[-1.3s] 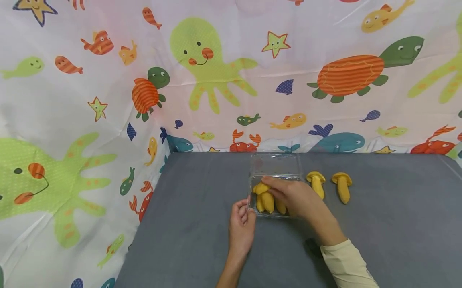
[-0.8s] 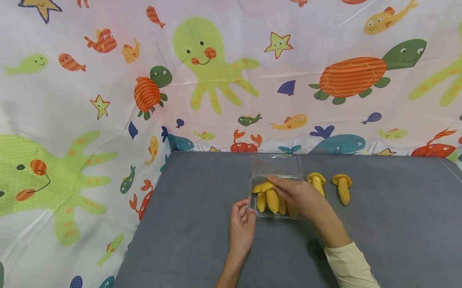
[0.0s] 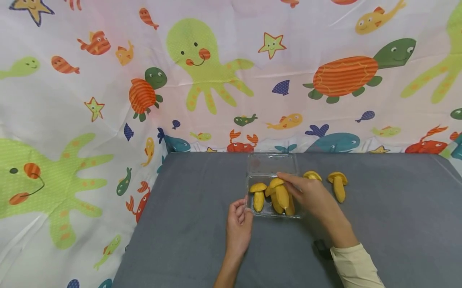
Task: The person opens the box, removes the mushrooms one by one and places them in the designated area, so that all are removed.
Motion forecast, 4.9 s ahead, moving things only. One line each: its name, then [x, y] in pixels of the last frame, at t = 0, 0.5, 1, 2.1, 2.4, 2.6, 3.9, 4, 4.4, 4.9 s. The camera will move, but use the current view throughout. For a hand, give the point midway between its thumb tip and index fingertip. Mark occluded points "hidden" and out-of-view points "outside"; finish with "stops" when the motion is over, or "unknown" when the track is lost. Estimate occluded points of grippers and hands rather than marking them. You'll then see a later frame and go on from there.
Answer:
yellow toy mushroom: [281, 192] [290, 188] [300, 185] [338, 183] [350, 182] [356, 183] [363, 187] stops
right hand: [282, 181] [294, 177] [305, 173] [344, 170] [356, 170] [363, 171] [370, 175] [369, 175] [368, 176] [371, 178]

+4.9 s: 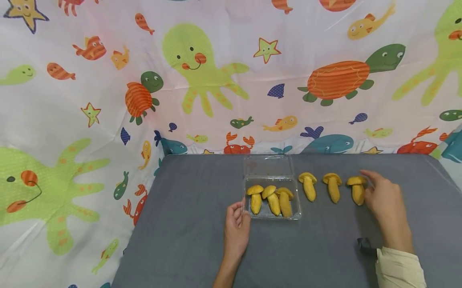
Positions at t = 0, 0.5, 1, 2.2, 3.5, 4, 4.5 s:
darker yellow toy mushroom: [285, 202] [285, 202] [285, 202] [284, 200] [298, 192] [313, 197] [319, 206]
right hand: [364, 178] [299, 181] [285, 188] [282, 189] [303, 176] [318, 181] [321, 189]

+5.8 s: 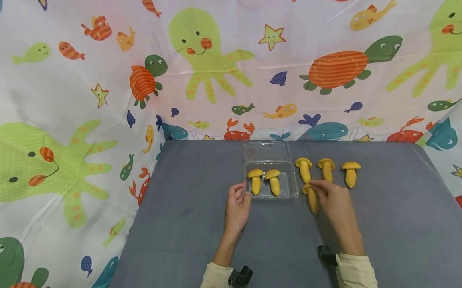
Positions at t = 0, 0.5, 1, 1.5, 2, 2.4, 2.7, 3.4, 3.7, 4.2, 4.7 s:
right hand: [311, 184] [309, 184] [308, 177] [284, 171] [275, 173] [272, 175] [271, 174] [272, 173] [273, 172] [274, 169] [282, 168]

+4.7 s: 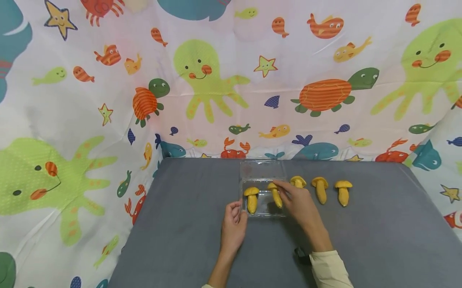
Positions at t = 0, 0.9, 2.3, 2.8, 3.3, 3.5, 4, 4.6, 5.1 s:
yellow toy mushroom: [276, 194] [306, 195] [335, 211] [335, 216] [328, 221] stops
right hand: [277, 186] [307, 186] [332, 201] [329, 205] [326, 209] [326, 209] [329, 208] [326, 197] [308, 189]

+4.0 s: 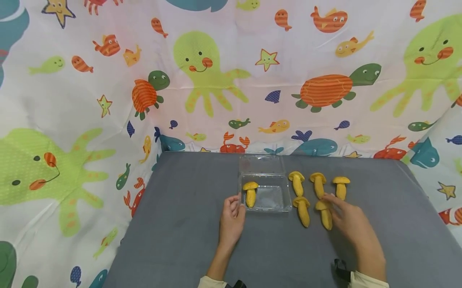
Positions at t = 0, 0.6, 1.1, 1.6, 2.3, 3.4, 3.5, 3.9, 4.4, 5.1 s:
yellow toy mushroom: [250, 194] [250, 194] [250, 194] [250, 194] [250, 194] [251, 195] [251, 195] [251, 194] [253, 193] [259, 191]
right hand: [326, 203] [324, 192] [307, 184] [279, 179] [255, 185] [252, 186] [252, 186] [254, 185] [255, 185] [260, 181]

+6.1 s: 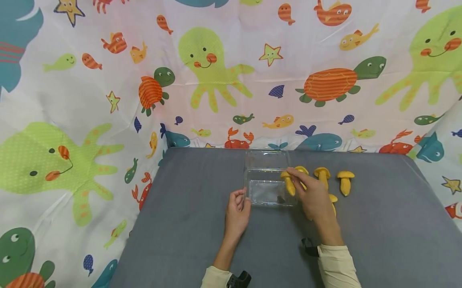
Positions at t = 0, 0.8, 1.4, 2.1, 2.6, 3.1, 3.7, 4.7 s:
yellow toy mushroom: [289, 182] [308, 185] [335, 188] [350, 196] [353, 202] [353, 205] [354, 210] [355, 212]
right hand: [290, 174] [311, 176] [338, 179] [353, 187] [356, 194] [354, 195] [353, 199] [363, 199]

